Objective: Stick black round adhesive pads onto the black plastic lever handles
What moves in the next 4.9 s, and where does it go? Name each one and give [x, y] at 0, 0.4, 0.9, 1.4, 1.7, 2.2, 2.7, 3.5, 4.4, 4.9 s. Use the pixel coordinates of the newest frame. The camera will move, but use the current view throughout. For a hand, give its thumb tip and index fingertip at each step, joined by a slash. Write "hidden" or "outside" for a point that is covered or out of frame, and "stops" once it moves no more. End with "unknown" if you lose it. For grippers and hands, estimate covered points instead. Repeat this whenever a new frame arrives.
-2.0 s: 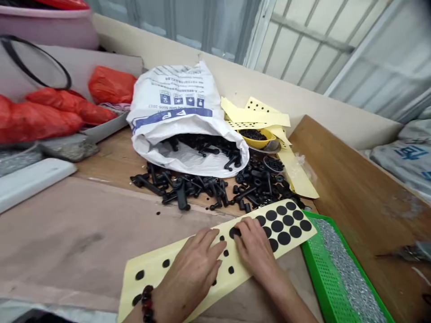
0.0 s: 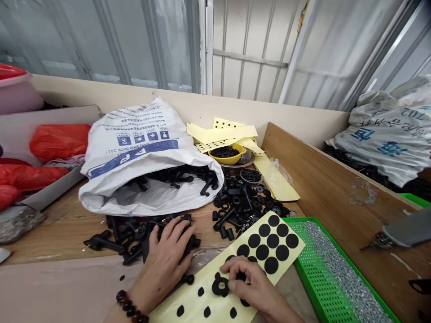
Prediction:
black round adhesive pad: [220, 286] [228, 276] [234, 267] [232, 277] [226, 282] [225, 284] [224, 286] [222, 286] [211, 310] outside
black plastic lever handle: hidden hidden [212, 280] [218, 283] [214, 287] [212, 290] [212, 291] [209, 293] [202, 313] outside
left hand: [185, 248]/[195, 230] [187, 255]/[192, 240] [199, 301]/[217, 283] [216, 298]/[231, 272] [214, 299]/[229, 270] [214, 303]/[230, 271] [216, 294]/[229, 275] [219, 286]/[219, 277] [215, 299]/[215, 299] outside/[197, 321]
right hand: [234, 285]/[235, 284] [237, 275]/[241, 278] [245, 267]/[249, 272] [243, 276]/[247, 280] [237, 280]/[241, 284] [234, 281]/[238, 286] [233, 285]/[237, 287] [229, 287]/[233, 287] [230, 290]/[219, 297] [204, 317]/[187, 321]

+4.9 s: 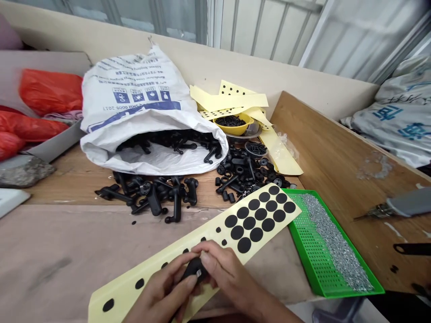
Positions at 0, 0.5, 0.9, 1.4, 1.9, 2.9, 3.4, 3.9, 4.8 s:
black round adhesive pad: [244, 245] [244, 245] [244, 245] [242, 245] [241, 247] [244, 250] [231, 240] [228, 244] [226, 248]
black plastic lever handle: [192, 190] [192, 190] [192, 190] [192, 190] [192, 190] [200, 182] [213, 239] [212, 246] [212, 251]
left hand: [195, 277]/[198, 257] [192, 306]/[210, 285] [240, 264]/[241, 248] [238, 262]/[242, 248] [237, 262]/[242, 250] [189, 189]/[196, 176] [218, 248]/[220, 227] [218, 253]/[221, 231] [214, 258]/[221, 235]
right hand: [205, 254]/[191, 256] [250, 243]/[243, 242] [252, 241]/[246, 241] [254, 242]/[249, 243] [252, 247]/[251, 253] [257, 255]/[258, 257] [242, 240]/[245, 244] [239, 244]/[244, 249] [236, 246]/[240, 250]

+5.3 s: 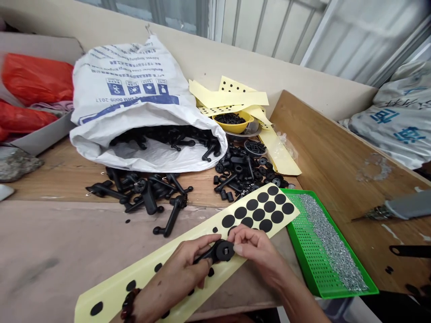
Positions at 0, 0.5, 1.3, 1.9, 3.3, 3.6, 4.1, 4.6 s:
black round adhesive pad: [232, 231] [232, 231] [232, 231] [232, 231] [232, 231] [232, 231] [232, 231] [229, 246]
left hand: [211, 263]/[221, 238] [213, 262]/[220, 240] [216, 257]/[220, 239] [219, 255]/[223, 244] outside [226, 280]/[226, 267] [231, 267]/[232, 248] [222, 267]/[230, 250]
right hand: [235, 250]/[240, 254] [233, 250]/[239, 254] [231, 252]/[236, 255] [231, 251]/[233, 255] [241, 235]/[238, 229] [236, 245]/[235, 238] [242, 238]/[236, 241] [239, 250]/[237, 258]

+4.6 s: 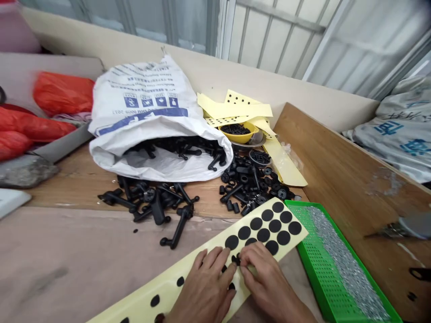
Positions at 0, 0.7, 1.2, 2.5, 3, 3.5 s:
black round adhesive pad: [236, 259] [238, 255] [233, 255] [227, 263] [207, 281] hidden
black plastic lever handle: [179, 230] [211, 245] [220, 258] [216, 266] [198, 288] hidden
left hand: [229, 283]/[237, 264] [214, 253]/[223, 234] [220, 266]/[231, 242] [230, 257]/[227, 260] [211, 284]/[212, 274] outside
right hand: [247, 265]/[245, 274] [252, 254]/[253, 259] [245, 255]/[248, 259] [238, 259]/[236, 267] [208, 283]/[194, 275] [238, 241]/[236, 236]

